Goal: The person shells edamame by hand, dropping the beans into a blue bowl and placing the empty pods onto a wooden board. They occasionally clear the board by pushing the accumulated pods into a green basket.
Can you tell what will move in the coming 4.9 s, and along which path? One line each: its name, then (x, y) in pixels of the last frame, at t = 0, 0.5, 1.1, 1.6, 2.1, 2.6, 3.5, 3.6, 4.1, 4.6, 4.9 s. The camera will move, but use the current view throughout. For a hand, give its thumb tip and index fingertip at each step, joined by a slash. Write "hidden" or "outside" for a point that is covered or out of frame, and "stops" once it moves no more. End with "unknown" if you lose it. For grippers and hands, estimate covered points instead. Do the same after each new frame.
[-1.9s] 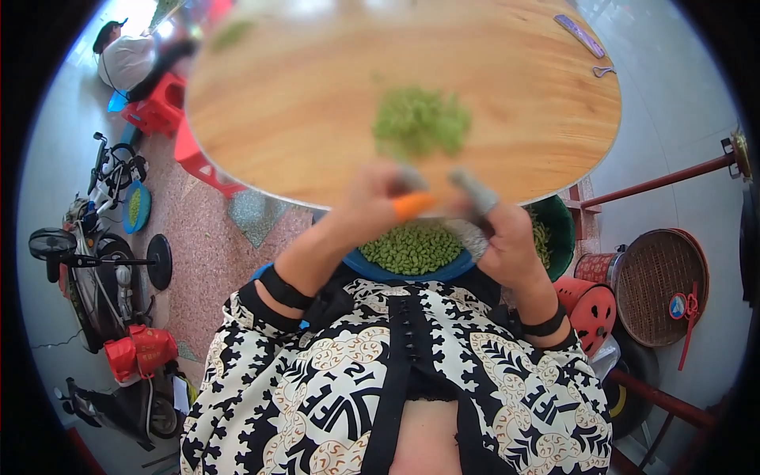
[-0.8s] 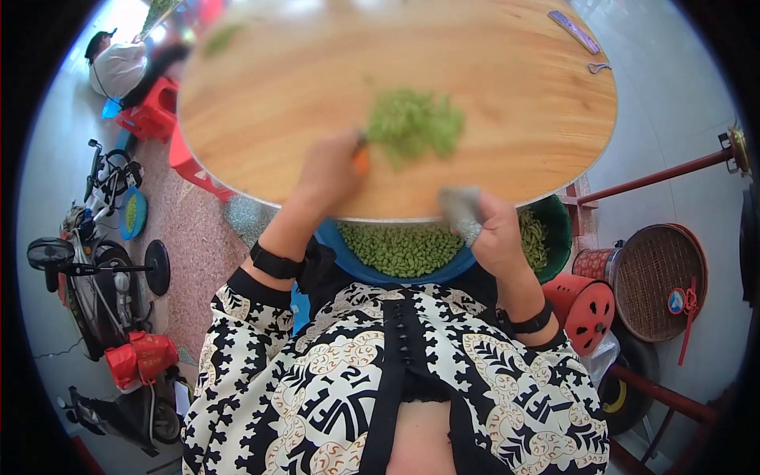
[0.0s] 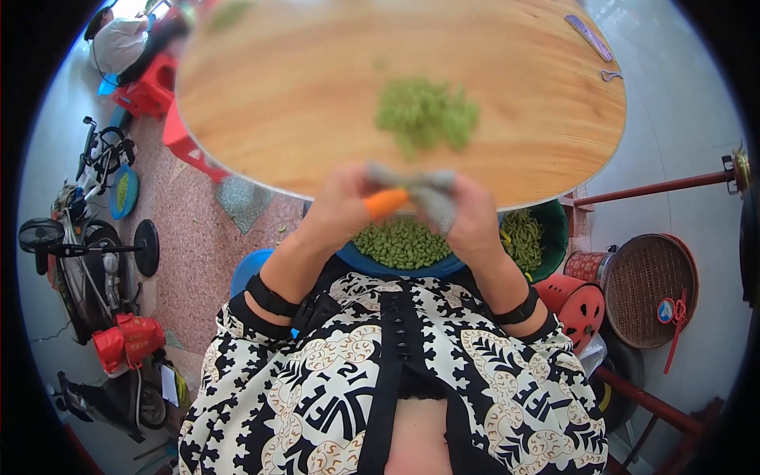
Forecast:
green edamame pod: (411, 189) (412, 193) (414, 200) (404, 214) (416, 215) (405, 221) hidden hidden hidden hidden hidden
green edamame pod: hidden hidden hidden hidden hidden hidden hidden hidden (409, 173) (410, 193) (409, 203)
left hand: (403, 199)/(403, 190) (404, 203)/(401, 189) (409, 213)/(405, 205) (402, 212)/(403, 214) (410, 212)/(408, 214) (397, 220)/(405, 211) (412, 158)/(392, 147) (415, 153)/(394, 142) (392, 177)/(390, 164) (403, 206)/(393, 199) (404, 216)/(404, 216)
right hand: (419, 200)/(414, 185) (423, 204)/(415, 192) (420, 214)/(416, 204) (421, 233)/(418, 225) (428, 229)/(421, 218) (422, 235)/(419, 228) (549, 241)/(553, 232) (545, 240)/(546, 231) (427, 185)/(419, 176) (422, 213)/(414, 201) (425, 221)/(415, 206)

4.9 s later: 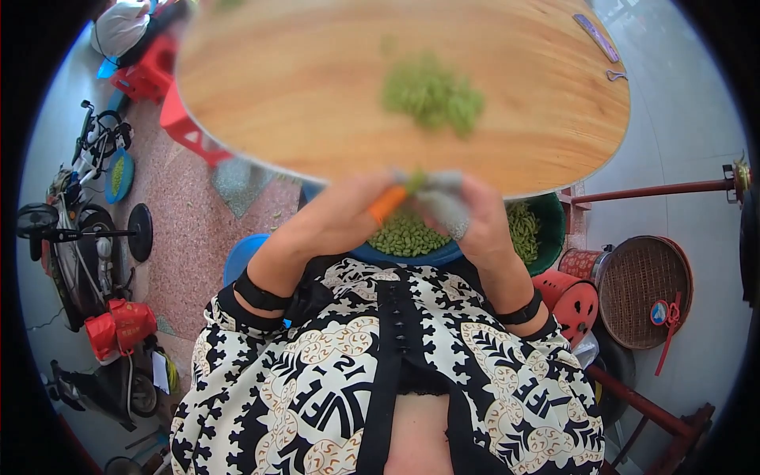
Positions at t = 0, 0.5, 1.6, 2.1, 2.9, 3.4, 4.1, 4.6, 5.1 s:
green edamame pod: (416, 182) (419, 190) (417, 214) (415, 228) hidden hidden hidden hidden hidden
green edamame pod: hidden hidden hidden hidden hidden hidden (415, 152) (412, 165) (417, 175)
left hand: (409, 195)/(409, 195) (408, 206)/(407, 205) (426, 216)/(418, 223) (406, 233)/(419, 231) (423, 149)/(422, 138) (429, 108)/(413, 97) (407, 163)/(405, 149) (399, 181)/(388, 174) (408, 194)/(411, 186)
right hand: (431, 201)/(421, 185) (426, 209)/(419, 198) (426, 232)/(427, 218) (432, 241)/(433, 231) (551, 242)/(550, 234) (533, 224)/(530, 212) (430, 165)/(420, 158) (417, 174)/(411, 174) (425, 185)/(420, 178)

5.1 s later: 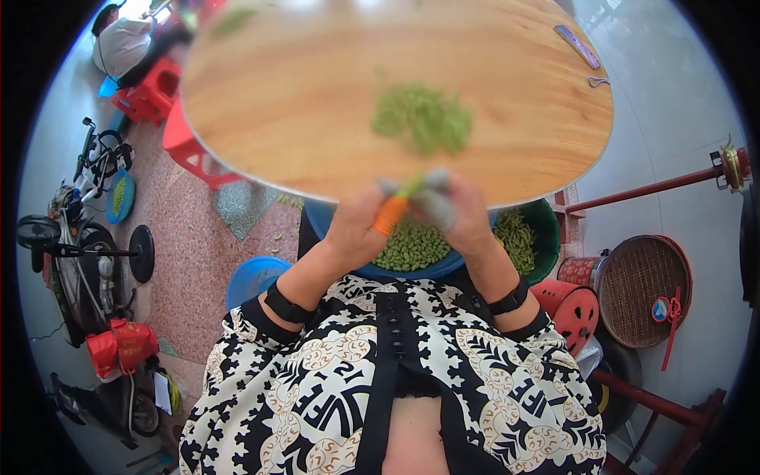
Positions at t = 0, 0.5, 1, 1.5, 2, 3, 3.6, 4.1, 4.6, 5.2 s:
green edamame pod: (411, 188) (405, 198) (404, 189) (411, 222) (404, 236) hidden hidden hidden hidden hidden
left hand: (403, 205)/(406, 198) (418, 212)/(407, 197) (411, 193)/(404, 177) (410, 229)/(412, 220) (391, 234)/(405, 228) (384, 134)/(377, 130) (407, 178)/(407, 178) (408, 182)/(409, 181) (411, 189)/(410, 186) (418, 210)/(409, 196)
right hand: (417, 196)/(413, 190) (418, 214)/(418, 208) (430, 207)/(420, 194) (423, 232)/(419, 224) (424, 244)/(430, 237) (477, 210)/(471, 197) (431, 196)/(423, 190) (430, 205)/(423, 194) stops

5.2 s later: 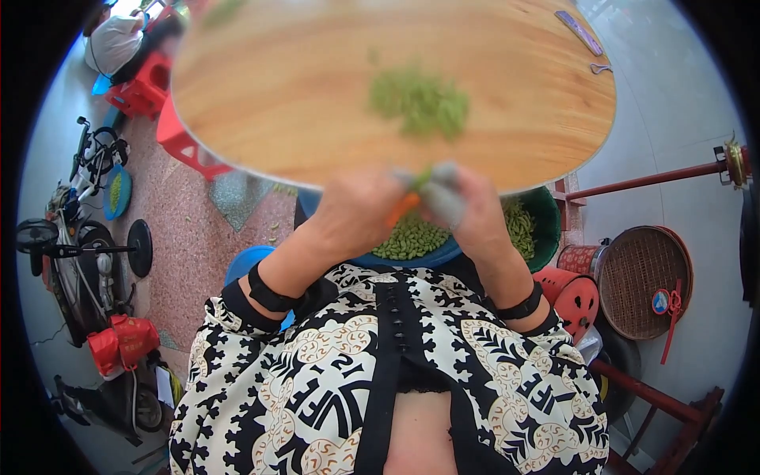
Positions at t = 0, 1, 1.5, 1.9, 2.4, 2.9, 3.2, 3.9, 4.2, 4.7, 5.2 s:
green edamame pod: (422, 180) (412, 186) (412, 211) hidden hidden hidden hidden hidden hidden hidden hidden
green edamame pod: hidden hidden hidden hidden hidden (426, 161) (423, 167) (410, 190) (407, 198) hidden hidden
left hand: (411, 199)/(402, 184) (410, 198)/(411, 206) (405, 221)/(402, 217) (395, 176)/(396, 163) (389, 141)/(384, 132) (412, 177)/(414, 157) (408, 180)/(408, 163) (410, 182)/(406, 184) (407, 197)/(410, 184) (414, 193)/(413, 188) (386, 110)/(382, 104)
right hand: (424, 192)/(420, 187) (423, 210)/(415, 187) (429, 218)/(426, 211) (552, 230)/(552, 219) (440, 165)/(430, 159) (437, 169)/(427, 167) (430, 174)/(425, 171) (430, 205)/(425, 196) (434, 213)/(426, 203) (556, 233)/(556, 224) (452, 172)/(445, 157)

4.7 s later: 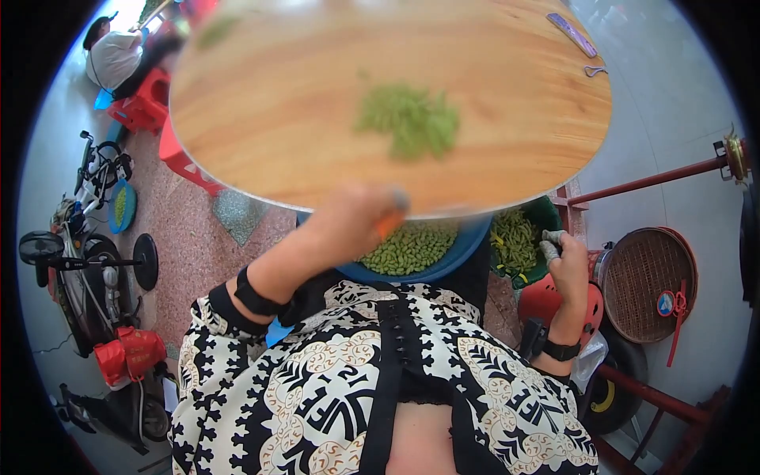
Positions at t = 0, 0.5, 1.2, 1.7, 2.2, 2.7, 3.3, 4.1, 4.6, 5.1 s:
green edamame pod: hidden hidden (390, 178) (393, 188) (399, 195) (390, 218) (425, 235) (410, 202) (407, 208) (401, 215)
left hand: (399, 216)/(398, 212) (372, 132)/(368, 126) (381, 181)/(377, 173) (384, 197)/(378, 189) (393, 208)/(385, 194) (390, 219)/(396, 210) (419, 238)/(428, 223) (395, 215)/(388, 206) (395, 223)/(386, 211) (392, 224)/(393, 225)
right hand: (551, 245)/(550, 236) (435, 194)/(429, 179) (406, 187)/(397, 178) (402, 196)/(397, 191) (404, 208)/(402, 202) (408, 230)/(405, 217) (449, 231)/(433, 231) (417, 219)/(410, 214) (412, 218)/(409, 213) (410, 233)/(407, 226)

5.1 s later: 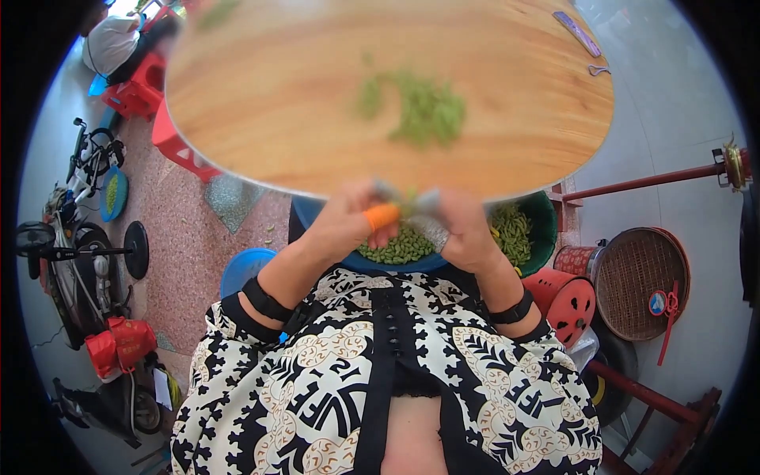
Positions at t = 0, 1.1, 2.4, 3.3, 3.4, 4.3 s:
green edamame pod: hidden hidden (410, 183) (476, 226) hidden hidden
left hand: (397, 210)/(398, 212) (380, 128)/(376, 132) (399, 199)/(393, 184) (389, 238)/(404, 228) (385, 228)/(400, 217) (401, 182)/(401, 164)
right hand: (417, 220)/(413, 213) (445, 182)/(436, 167) (417, 191)/(414, 183) (486, 227)/(482, 220) (525, 233)/(528, 221) (419, 177)/(408, 173)

